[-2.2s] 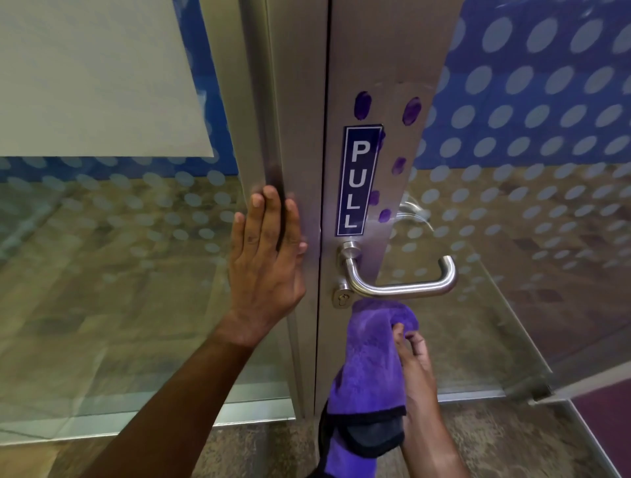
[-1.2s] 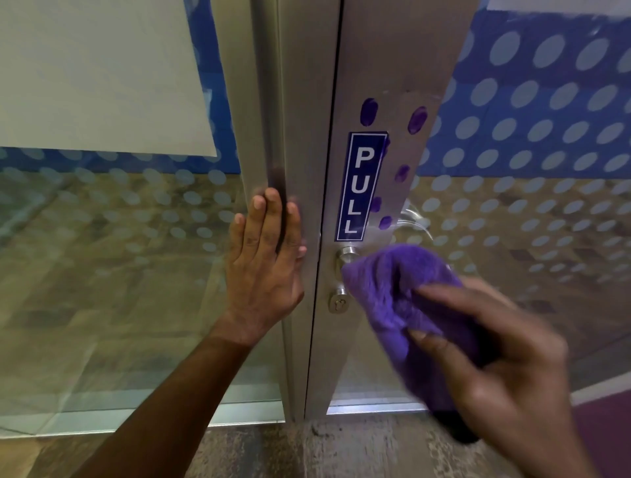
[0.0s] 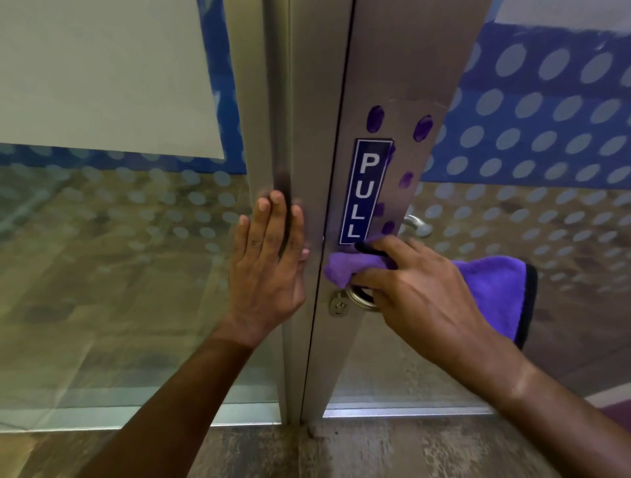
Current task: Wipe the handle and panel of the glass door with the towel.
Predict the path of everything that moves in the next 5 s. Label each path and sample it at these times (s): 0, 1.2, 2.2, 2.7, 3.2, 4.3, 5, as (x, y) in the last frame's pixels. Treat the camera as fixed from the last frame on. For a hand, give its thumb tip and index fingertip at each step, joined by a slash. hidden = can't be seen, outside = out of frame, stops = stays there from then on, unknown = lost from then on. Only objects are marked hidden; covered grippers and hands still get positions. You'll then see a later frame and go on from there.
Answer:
purple towel with black trim: (473, 291) (456, 283) (460, 161) (511, 195) (517, 185) (527, 217) (483, 206)
left hand: (302, 243)/(291, 202) (306, 244)/(292, 200) (318, 204)/(291, 143) stops
right hand: (372, 290)/(351, 279) (337, 296)/(325, 283) (458, 179)/(468, 106) (416, 177)/(392, 150) (395, 166)/(368, 169) (408, 189)/(406, 156) (360, 196)/(349, 186)

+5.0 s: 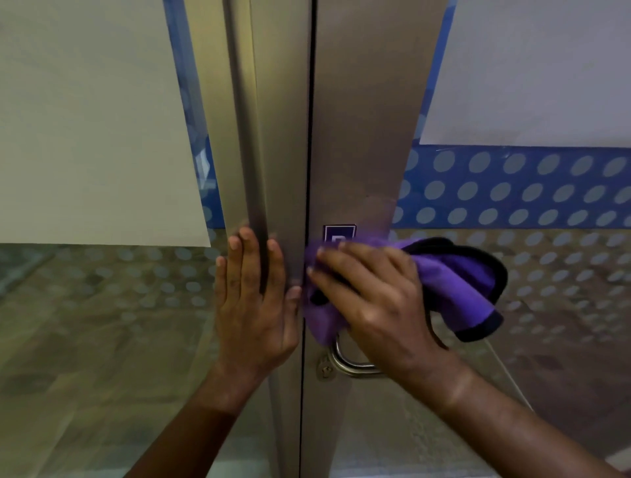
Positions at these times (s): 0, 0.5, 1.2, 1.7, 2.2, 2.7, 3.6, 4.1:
purple towel with black trim: (436, 281) (442, 285) (523, 279) (455, 321) (452, 316) (453, 324) (449, 325) (445, 323)
right hand: (330, 274)/(321, 263) (338, 276)/(328, 270) (483, 281)/(523, 215) (379, 320)/(357, 301) (385, 300)/(359, 285) (371, 310)/(355, 290) (360, 326)/(348, 299) (354, 321)/(342, 291)

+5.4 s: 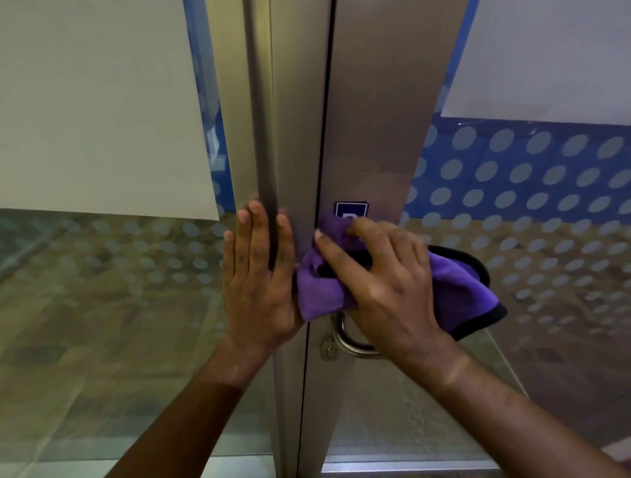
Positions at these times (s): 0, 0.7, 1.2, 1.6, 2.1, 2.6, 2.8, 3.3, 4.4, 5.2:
purple towel with black trim: (444, 286) (470, 312) (464, 287) (390, 265) (440, 301) (441, 300) (444, 306) (453, 307) (462, 308) (459, 262)
left hand: (317, 263)/(279, 210) (297, 256)/(277, 212) (298, 257)/(276, 212) (298, 258)/(278, 211) (300, 257)/(278, 212) (300, 257)/(279, 212) (297, 257)/(277, 210) stops
right hand: (335, 260)/(329, 230) (344, 318)/(358, 267) (452, 281)/(481, 237) (384, 253)/(402, 217) (342, 282)/(330, 244) (346, 277)/(331, 246) (350, 303)/(331, 283) (356, 287)/(338, 259) (367, 293)/(355, 259) (356, 225)/(351, 189)

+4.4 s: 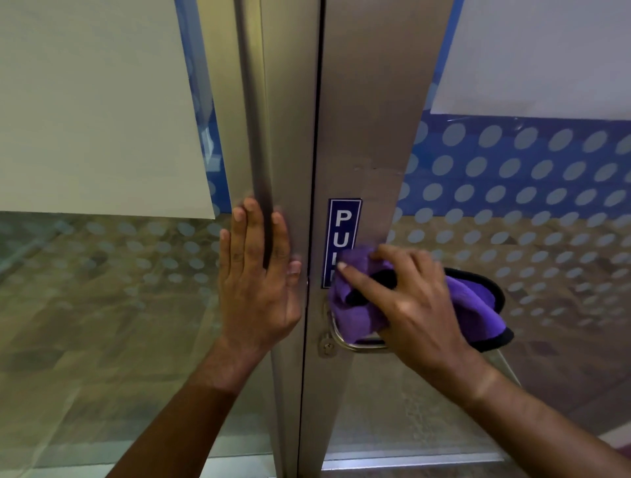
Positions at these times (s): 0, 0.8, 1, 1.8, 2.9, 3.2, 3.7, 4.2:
purple towel with black trim: (456, 301) (452, 255) (462, 288) (451, 236) (499, 349) (435, 290) (386, 299) (390, 301)
right hand: (363, 288)/(350, 255) (351, 222)/(345, 185) (370, 275)/(355, 255) (339, 198)/(345, 153) (504, 308)/(490, 284) (446, 300)/(439, 245) (378, 290)/(355, 270) (386, 286)/(370, 261)

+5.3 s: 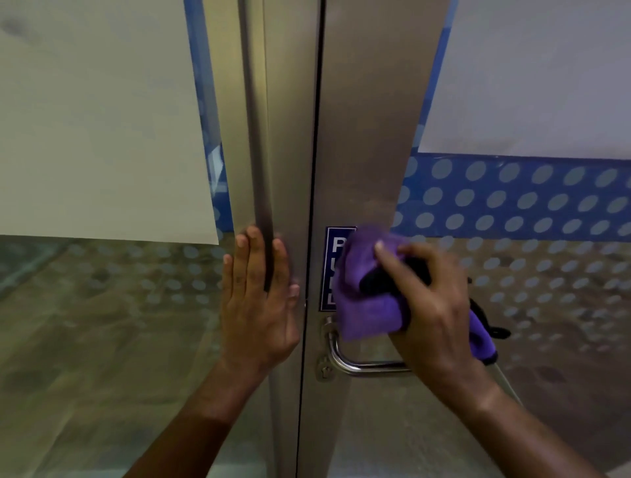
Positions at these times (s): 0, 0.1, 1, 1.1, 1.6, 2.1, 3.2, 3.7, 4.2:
purple towel with black trim: (383, 291) (376, 253) (365, 277) (437, 308) (473, 327) (528, 386) (424, 356) (442, 368) (517, 404)
left hand: (292, 278)/(274, 234) (291, 278)/(273, 234) (291, 279)/(273, 233) (292, 278)/(273, 234) (292, 278)/(274, 236) (291, 277)/(271, 236) (293, 297)/(272, 259) (290, 297)/(271, 258) (288, 300)/(270, 255)
right hand: (376, 280)/(387, 237) (365, 242)/(388, 196) (360, 261)/(352, 227) (357, 297)/(338, 274) (441, 310)/(447, 268) (513, 371)/(525, 346) (339, 349)/(321, 324) (354, 354)/(346, 324) (488, 365)/(486, 318)

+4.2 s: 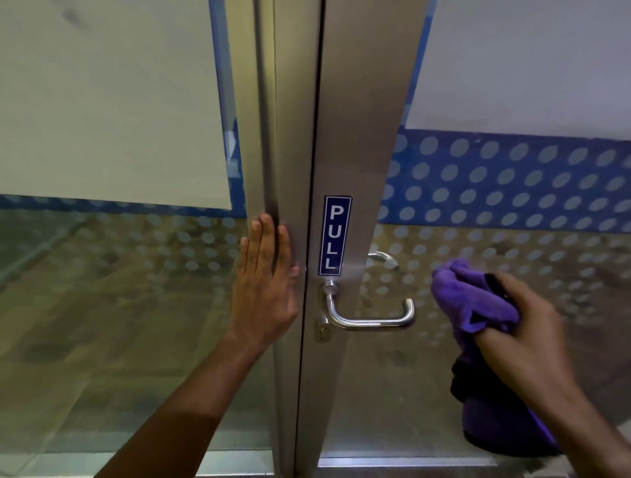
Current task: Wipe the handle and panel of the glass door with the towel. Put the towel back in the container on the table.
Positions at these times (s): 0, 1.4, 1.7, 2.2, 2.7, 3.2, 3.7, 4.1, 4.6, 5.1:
purple towel with black trim: (483, 345) (290, 377) (202, 434) outside hidden hidden hidden hidden hidden hidden
left hand: (291, 262)/(276, 220) (286, 413)/(256, 377) outside/(105, 446) unknown
right hand: (462, 315)/(462, 276) (310, 305)/(299, 293) (258, 359)/(251, 328) outside unknown

